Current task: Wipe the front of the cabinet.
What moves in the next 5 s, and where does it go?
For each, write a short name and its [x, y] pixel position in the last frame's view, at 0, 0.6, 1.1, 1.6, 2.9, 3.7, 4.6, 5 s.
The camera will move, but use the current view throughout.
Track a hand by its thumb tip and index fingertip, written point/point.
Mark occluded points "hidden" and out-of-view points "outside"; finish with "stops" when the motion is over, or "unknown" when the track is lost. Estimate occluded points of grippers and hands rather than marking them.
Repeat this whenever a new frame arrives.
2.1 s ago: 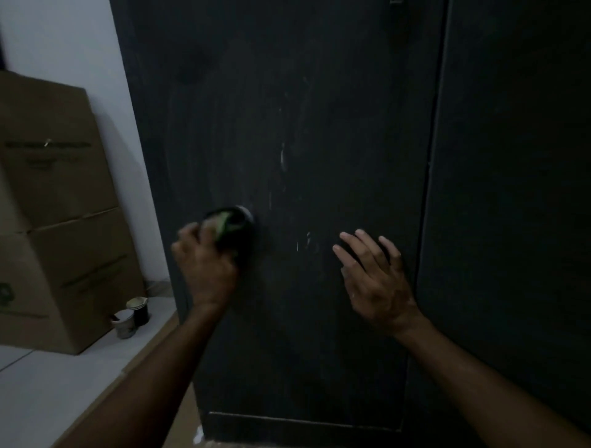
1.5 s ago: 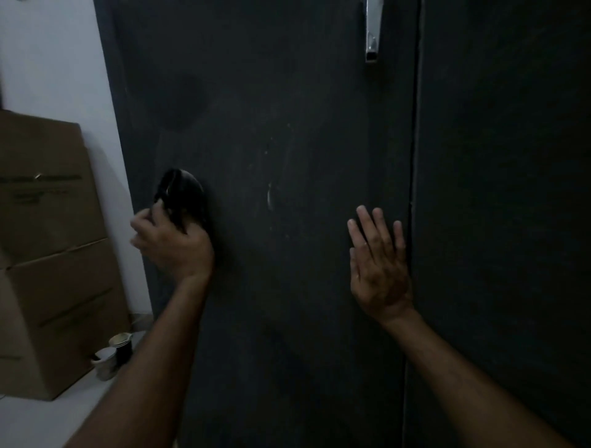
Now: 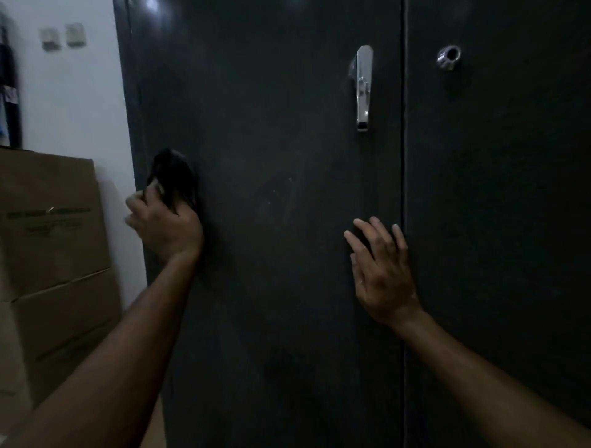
grey and black cloth with green trim: [172, 177] [212, 142] [242, 111] [253, 96] [197, 51] [275, 72] [319, 92] [321, 39]
left hand: [176, 200]/[161, 189] [210, 167]/[195, 153] [235, 138]/[225, 121] [241, 119]/[234, 99] [184, 70]/[177, 49] [261, 94]/[261, 67] [305, 108]/[305, 86] [309, 62]/[307, 37]
right hand: [358, 254]/[353, 230] [365, 251]/[357, 227] [390, 201]/[387, 176] [353, 101]/[366, 97] [367, 28]/[353, 85] [355, 70]/[361, 99] [409, 101]/[414, 83] [405, 101]/[409, 87]

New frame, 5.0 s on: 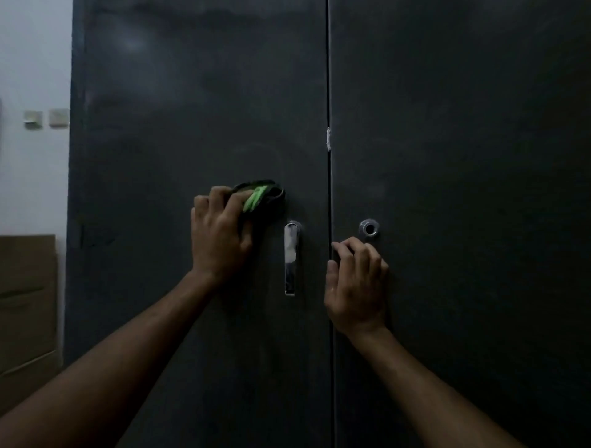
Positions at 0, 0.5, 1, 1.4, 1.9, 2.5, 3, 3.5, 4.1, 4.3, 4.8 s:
grey and black cloth with green trim: [259, 199] [226, 170] [249, 216] [339, 198] [330, 185] [417, 155] [548, 116] [589, 87] [587, 76] outside [455, 113]
left hand: [246, 219]/[246, 196] [213, 188]/[207, 172] [235, 232]/[236, 213] [337, 241]/[333, 207] [319, 232]/[312, 232] [326, 242]/[314, 240] [369, 199]/[366, 189] [380, 115]/[375, 111] [412, 107]/[413, 95] [410, 109]/[414, 95] [376, 72]/[378, 63]
right hand: [333, 261]/[338, 245] [332, 263]/[337, 246] [340, 255]/[336, 250] [328, 202]/[337, 190] [317, 199]/[336, 174] [420, 163]/[423, 152] [541, 121]/[548, 139] [573, 89]/[569, 116] [574, 77]/[574, 98] outside [465, 121]/[457, 100]

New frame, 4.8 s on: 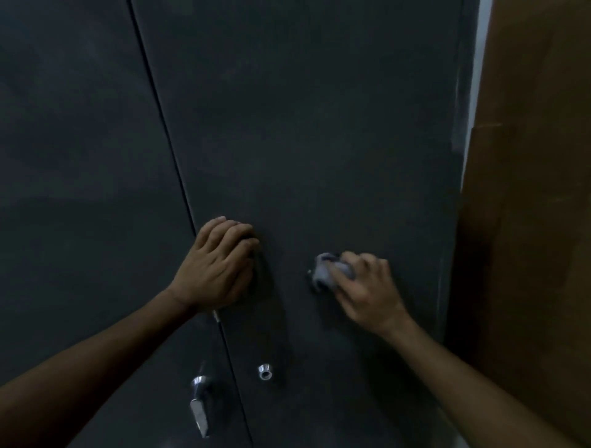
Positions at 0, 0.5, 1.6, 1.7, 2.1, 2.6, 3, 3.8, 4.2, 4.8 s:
grey and black cloth with green trim: [329, 272] [289, 232] [189, 241] [141, 228] [127, 186] [24, 223] [57, 241] outside outside outside
left hand: [249, 254]/[251, 237] [162, 209]/[138, 162] [40, 228]/[16, 174] [17, 226]/outside outside outside outside outside outside outside
right hand: [336, 283]/[331, 257] [297, 244]/[286, 218] [198, 255]/[196, 231] [147, 248]/[147, 222] [117, 203]/[139, 192] [7, 241]/[41, 231] [46, 266]/[63, 252] outside outside outside

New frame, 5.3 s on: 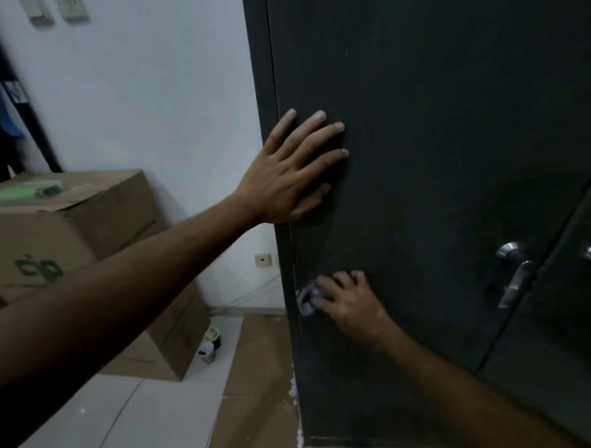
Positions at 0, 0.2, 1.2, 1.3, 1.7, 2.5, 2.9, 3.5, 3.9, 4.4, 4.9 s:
grey and black cloth with green trim: [311, 297] [270, 307] outside outside outside outside outside outside outside outside outside
left hand: [326, 176]/[335, 140] [329, 173]/[338, 136] outside outside outside outside outside outside outside outside outside
right hand: [326, 307]/[313, 299] [288, 320]/[279, 317] outside outside outside outside outside outside outside outside outside

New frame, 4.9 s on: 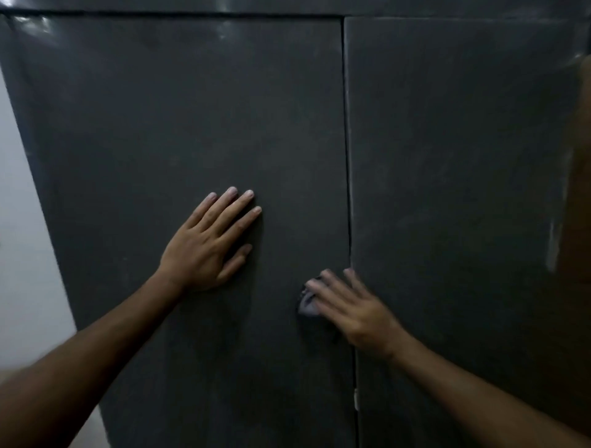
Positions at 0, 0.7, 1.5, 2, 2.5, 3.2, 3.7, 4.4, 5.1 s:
grey and black cloth with green trim: [311, 300] [345, 248] [366, 242] [472, 187] [530, 176] [515, 242] [558, 258] [555, 117] [391, 174]
left hand: [248, 242]/[252, 202] [248, 243]/[252, 202] [310, 243]/[312, 214] [365, 215]/[362, 170] [367, 217]/[357, 170] [400, 217]/[384, 166] [399, 217]/[383, 167] [400, 187]/[382, 137] [386, 166]/[368, 132]
right hand: [334, 303]/[315, 288] [347, 261]/[346, 245] [368, 245]/[367, 239] [461, 197]/[471, 188] [518, 186]/[531, 171] [513, 257]/[515, 243] [548, 264]/[548, 259] [539, 132]/[551, 115] [408, 183]/[397, 164]

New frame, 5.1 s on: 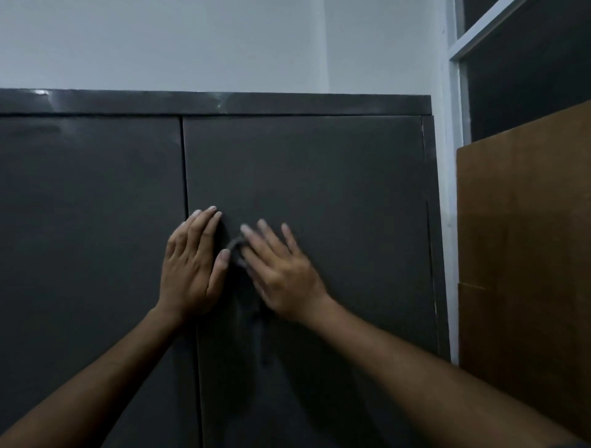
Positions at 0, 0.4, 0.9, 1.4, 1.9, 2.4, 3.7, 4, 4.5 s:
grey and black cloth with green trim: [240, 254] [379, 133] [421, 112] [387, 86] [335, 91] [235, 106] outside outside outside
left hand: [224, 248]/[212, 213] [240, 223]/[223, 186] [242, 226]/[222, 187] [234, 223]/[221, 189] [128, 229]/[121, 201] [46, 240]/[44, 204] outside outside outside
right hand: [257, 264]/[251, 243] [367, 148]/[378, 134] [408, 126]/[425, 114] [373, 100]/[390, 87] [319, 109]/[340, 96] [225, 130]/[246, 114] outside outside outside

